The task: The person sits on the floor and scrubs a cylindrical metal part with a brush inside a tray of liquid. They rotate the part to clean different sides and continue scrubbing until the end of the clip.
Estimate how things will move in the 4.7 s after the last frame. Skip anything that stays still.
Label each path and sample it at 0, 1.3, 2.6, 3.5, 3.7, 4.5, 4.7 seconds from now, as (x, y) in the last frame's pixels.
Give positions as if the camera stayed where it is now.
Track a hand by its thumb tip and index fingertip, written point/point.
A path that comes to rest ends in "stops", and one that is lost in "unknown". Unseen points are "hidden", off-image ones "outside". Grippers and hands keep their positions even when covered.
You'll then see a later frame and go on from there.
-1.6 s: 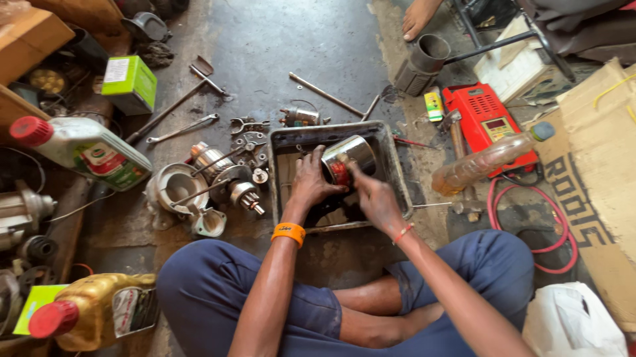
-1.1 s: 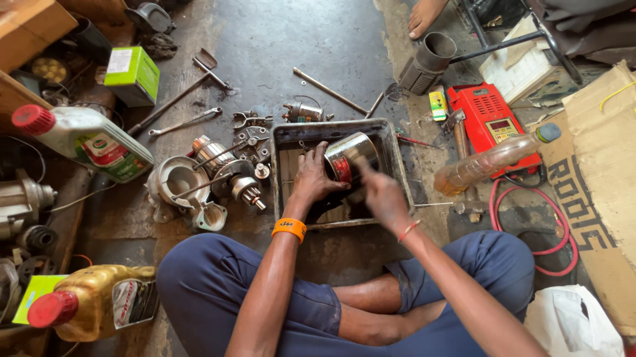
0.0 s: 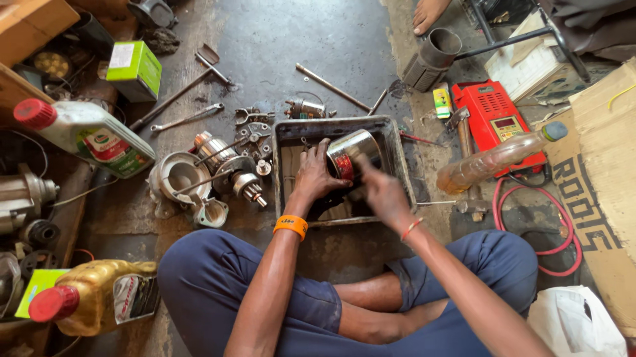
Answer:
small wooden-handled brush: (364, 165) (376, 189) (368, 194) (343, 169) (344, 173) (369, 153) (361, 156)
right hand: (369, 181)/(363, 161) (393, 204)/(383, 191) (380, 204)/(371, 194) (366, 178)/(360, 171) (368, 183)/(360, 167) (374, 174)/(368, 149) (372, 176)/(358, 152)

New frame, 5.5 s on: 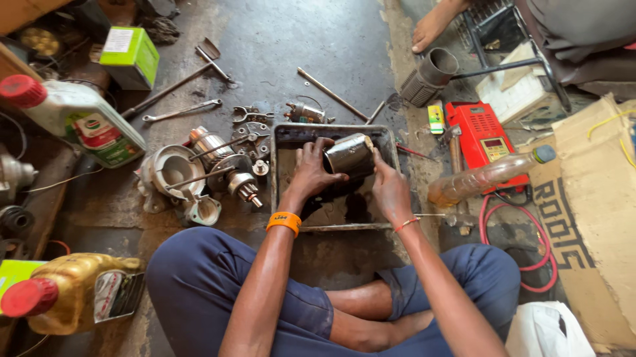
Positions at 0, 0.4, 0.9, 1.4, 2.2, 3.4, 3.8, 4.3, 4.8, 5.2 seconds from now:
small wooden-handled brush: (373, 150) (358, 161) (370, 158) (367, 155) (345, 174) (349, 168) (373, 158) (377, 158) (378, 162) (353, 168)
right hand: (372, 173)/(363, 152) (371, 176)/(361, 152) (371, 174)/(365, 154) (373, 172)/(365, 157) (359, 184)/(346, 168) (373, 180)/(359, 156) (374, 182)/(365, 159) (375, 181)/(370, 168) (377, 184)/(370, 164) (368, 184)/(362, 173)

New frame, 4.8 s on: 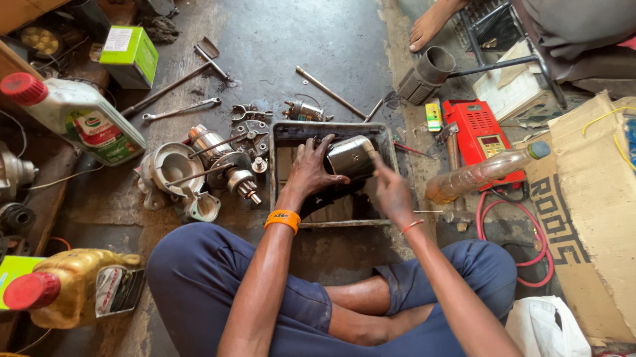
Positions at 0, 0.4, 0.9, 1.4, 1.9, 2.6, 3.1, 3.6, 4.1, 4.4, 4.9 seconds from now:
cylindrical metal motor housing: (352, 159) (352, 155) (355, 163) (365, 174) (351, 159) (353, 154) stops
small wooden-handled brush: (376, 159) (351, 164) (374, 209) (374, 202) (365, 198) (368, 156) (349, 157) (349, 163) (348, 160) (343, 161) (354, 173)
left hand: (348, 182)/(332, 132) (345, 170)/(330, 134) (347, 166)/(323, 136) (353, 204)/(346, 151) (336, 187)/(341, 139) (337, 177)/(329, 131) (345, 177)/(324, 125) (345, 176)/(323, 125) (344, 176)/(325, 130) (341, 173)/(329, 130) (341, 179)/(329, 131)
right hand: (375, 180)/(368, 160) (366, 181)/(360, 170) (390, 215)/(378, 207) (383, 207)/(374, 199) (377, 208)/(373, 197) (370, 181)/(366, 178) (363, 176)/(360, 159) (362, 181)/(358, 171) (352, 173)/(351, 156) (354, 181)/(350, 163) (372, 190)/(364, 173)

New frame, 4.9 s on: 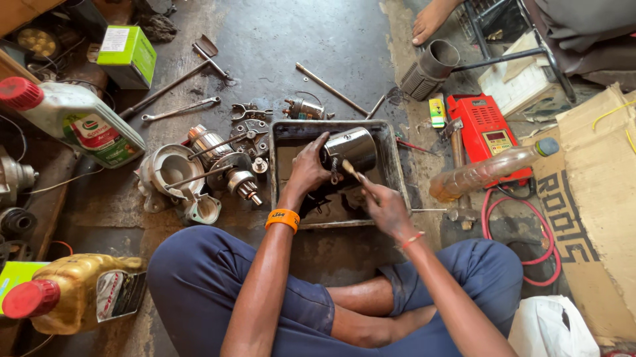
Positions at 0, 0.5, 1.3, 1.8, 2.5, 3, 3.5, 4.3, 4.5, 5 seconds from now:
cylindrical metal motor housing: (351, 152) (351, 156) (355, 162) (357, 164) (354, 159) (351, 162) (343, 154) (350, 151) stops
small wooden-handled brush: (354, 174) (374, 151) (347, 172) (382, 164) (372, 194) (364, 199) (363, 190) (372, 168) (362, 157) (359, 153)
left hand: (340, 179)/(327, 130) (336, 184)/(328, 135) (345, 195)/(330, 141) (350, 193)/(333, 143) (347, 176)/(327, 141) (349, 170)/(328, 141) (338, 162)/(318, 141) (344, 163)/(333, 132) (341, 157)/(325, 131) (339, 170)/(324, 130)
right hand: (371, 190)/(363, 173) (375, 177)/(370, 176) (362, 189)/(354, 172) (387, 186)/(387, 164) (381, 202)/(376, 195) (378, 205)/(371, 195) (376, 202)/(371, 197) (385, 191)/(382, 173) (368, 182)/(364, 169) (366, 174)/(363, 166)

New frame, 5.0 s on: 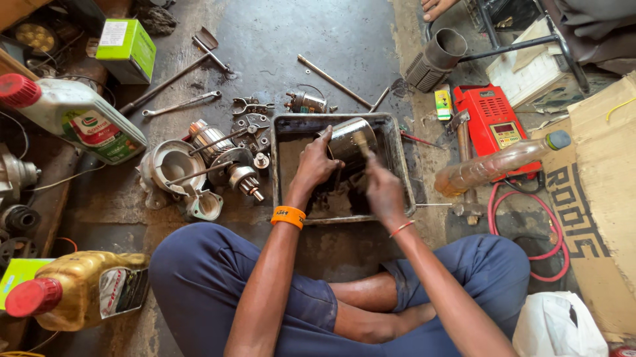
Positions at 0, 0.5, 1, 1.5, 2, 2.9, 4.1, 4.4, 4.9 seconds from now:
small wooden-handled brush: (365, 148) (355, 152) (344, 157) (349, 155) (366, 144) (367, 123) (381, 186) (371, 172) (352, 154)
right hand: (372, 170)/(369, 161) (368, 172)/(361, 166) (360, 176)/(352, 157) (364, 177)/(359, 158) (374, 160)/(370, 145) (378, 138)/(374, 127) (388, 197)/(384, 187) (385, 187)/(379, 184) (369, 174)/(363, 162)

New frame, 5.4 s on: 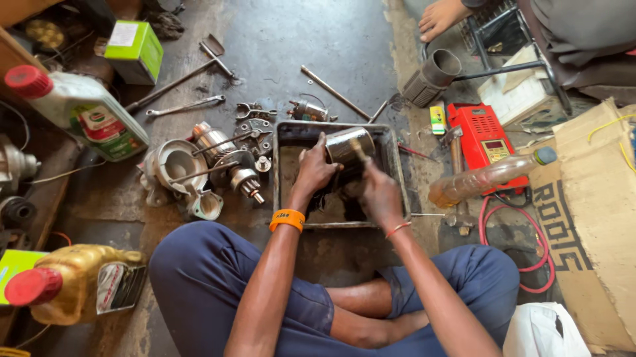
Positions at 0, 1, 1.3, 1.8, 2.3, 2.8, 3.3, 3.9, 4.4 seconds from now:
small wooden-handled brush: (360, 152) (358, 153) (353, 157) (357, 151) (363, 152) (369, 152) (381, 144) (359, 158) (358, 153)
left hand: (341, 164)/(321, 128) (342, 169)/(319, 131) (344, 171)/(320, 132) (345, 172)/(322, 130) (346, 171)/(322, 129) (345, 171)/(322, 129) (345, 173)/(321, 129) (347, 178)/(326, 131) (347, 178)/(326, 129)
right hand: (364, 175)/(360, 159) (364, 172)/(360, 158) (367, 170)/(363, 161) (370, 171)/(367, 156) (372, 168)/(368, 152) (373, 164)/(368, 154) (382, 167)/(379, 153) (366, 178)/(364, 161) (368, 174)/(362, 157)

